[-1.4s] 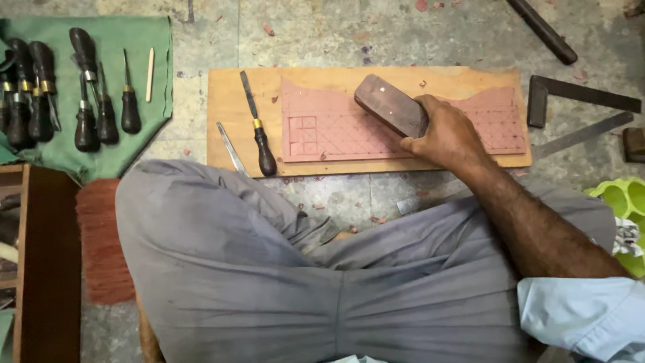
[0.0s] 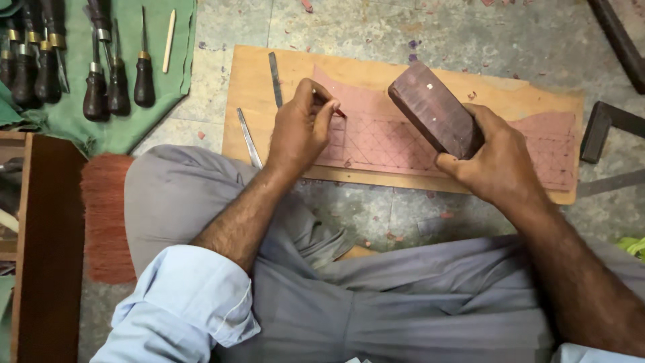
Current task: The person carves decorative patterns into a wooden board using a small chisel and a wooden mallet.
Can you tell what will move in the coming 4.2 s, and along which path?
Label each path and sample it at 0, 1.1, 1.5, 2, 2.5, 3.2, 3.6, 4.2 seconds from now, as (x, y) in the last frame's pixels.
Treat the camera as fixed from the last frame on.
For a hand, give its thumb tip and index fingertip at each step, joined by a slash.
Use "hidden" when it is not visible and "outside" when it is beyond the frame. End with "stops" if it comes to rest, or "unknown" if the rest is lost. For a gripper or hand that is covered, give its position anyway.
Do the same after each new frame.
dark wooden mallet: (438, 113) (393, 205) (397, 179) (395, 182) (431, 123) (343, 41) (305, 61) (355, 66)
small red-handled chisel: (329, 103) (350, 127) (352, 121) (349, 121) (291, 97) (322, 98) (324, 101) (333, 99)
left hand: (335, 104)/(324, 100) (353, 149)/(355, 137) (352, 149)/(357, 132) (351, 151)/(356, 136) (299, 93)/(293, 82) (330, 101)/(327, 98) (331, 100)/(327, 99) (339, 95)/(336, 96)
right hand: (438, 160)/(459, 107) (414, 223)/(412, 175) (419, 216)/(424, 171) (419, 211)/(425, 172) (437, 170)/(455, 130) (372, 69)/(369, 23) (349, 62)/(323, 27) (389, 92)/(373, 33)

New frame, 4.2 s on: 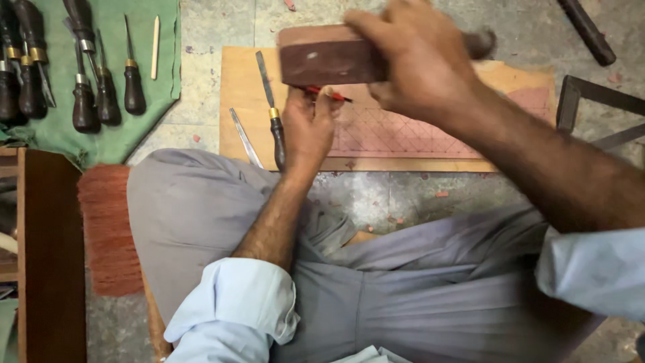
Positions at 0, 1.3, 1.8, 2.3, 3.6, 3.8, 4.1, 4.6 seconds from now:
dark wooden mallet: (341, 55) (396, 168) (396, 164) (397, 170) (439, 82) (434, 91) (431, 94) (432, 89)
small red-handled chisel: (322, 93) hidden hidden hidden (323, 77) (317, 65) (322, 67) (329, 70)
left hand: (328, 88)/(325, 89) (349, 143)/(361, 128) (348, 142)/(358, 129) (348, 137)/(358, 126) (329, 67)/(330, 76) (329, 62)/(330, 66) (334, 67)/(333, 66) (335, 77)/(333, 55)
right hand: (376, 79)/(355, 21) (422, 194)/(419, 147) (423, 195)/(421, 152) (423, 190)/(421, 152) (446, 127)/(469, 91) (442, 133)/(462, 96) stops

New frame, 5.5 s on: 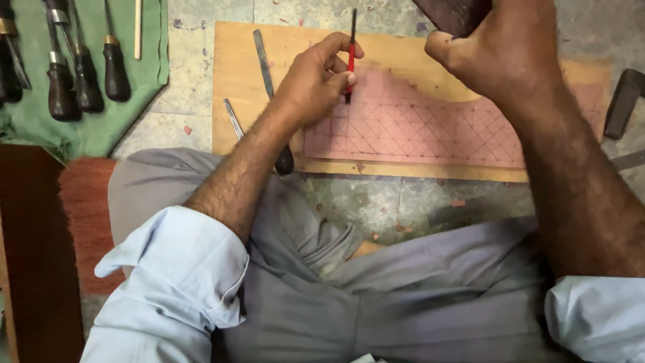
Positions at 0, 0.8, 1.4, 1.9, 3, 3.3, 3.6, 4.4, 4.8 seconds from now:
dark wooden mallet: (456, 14) (425, 18) (453, 16) (451, 17) (442, 54) (441, 57) (444, 57) (445, 58) (448, 62)
small red-handled chisel: (352, 56) (359, 62) (359, 63) (362, 74) (373, 190) (377, 225) (368, 182) (432, 228) (307, 58)
left hand: (353, 77)/(358, 57) (354, 81)/(360, 61) (356, 84)/(361, 69) (356, 95)/(358, 84) (332, 148)/(325, 159) (377, 237)/(360, 226) (376, 201)/(368, 190) (425, 233)/(408, 225) (312, 73)/(305, 84)
right hand: (445, 38)/(469, 6) (438, 49)/(456, 3) (436, 44)/outside (436, 46)/outside (450, 109)/(480, 63) (452, 109)/(479, 69) (453, 110)/(477, 67) (452, 111)/(475, 65) (455, 109)/(486, 62)

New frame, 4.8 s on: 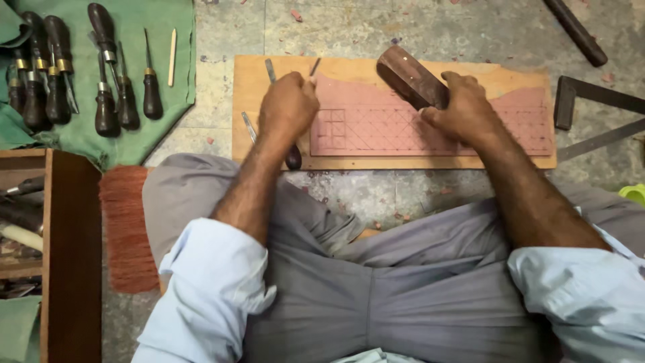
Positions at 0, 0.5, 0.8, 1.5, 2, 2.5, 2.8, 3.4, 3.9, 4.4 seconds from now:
dark wooden mallet: (416, 81) (413, 80) (409, 83) (403, 80) (412, 49) (405, 55) (393, 57) (411, 55) (388, 69) (356, 78)
small red-handled chisel: (310, 77) (300, 49) (287, 64) (310, 75) (341, 87) (345, 89) (347, 93) (344, 92) (341, 93) (247, 66)
left hand: (314, 88)/(309, 96) (302, 43)/(305, 64) (288, 43)/(299, 56) (314, 82)/(315, 73) (346, 104)/(346, 91) (347, 108)/(352, 97) (346, 110)/(352, 98) (346, 110)/(348, 101) (345, 113)/(346, 102) (259, 87)/(254, 78)
right hand: (423, 115)/(444, 81) (422, 120)/(434, 88) (417, 111)/(431, 80) (405, 115)/(429, 98) (415, 71)/(424, 29) (412, 77)/(417, 43) (410, 77)/(413, 44) (405, 71)/(415, 43) (404, 102)/(407, 58) (371, 109)/(374, 76)

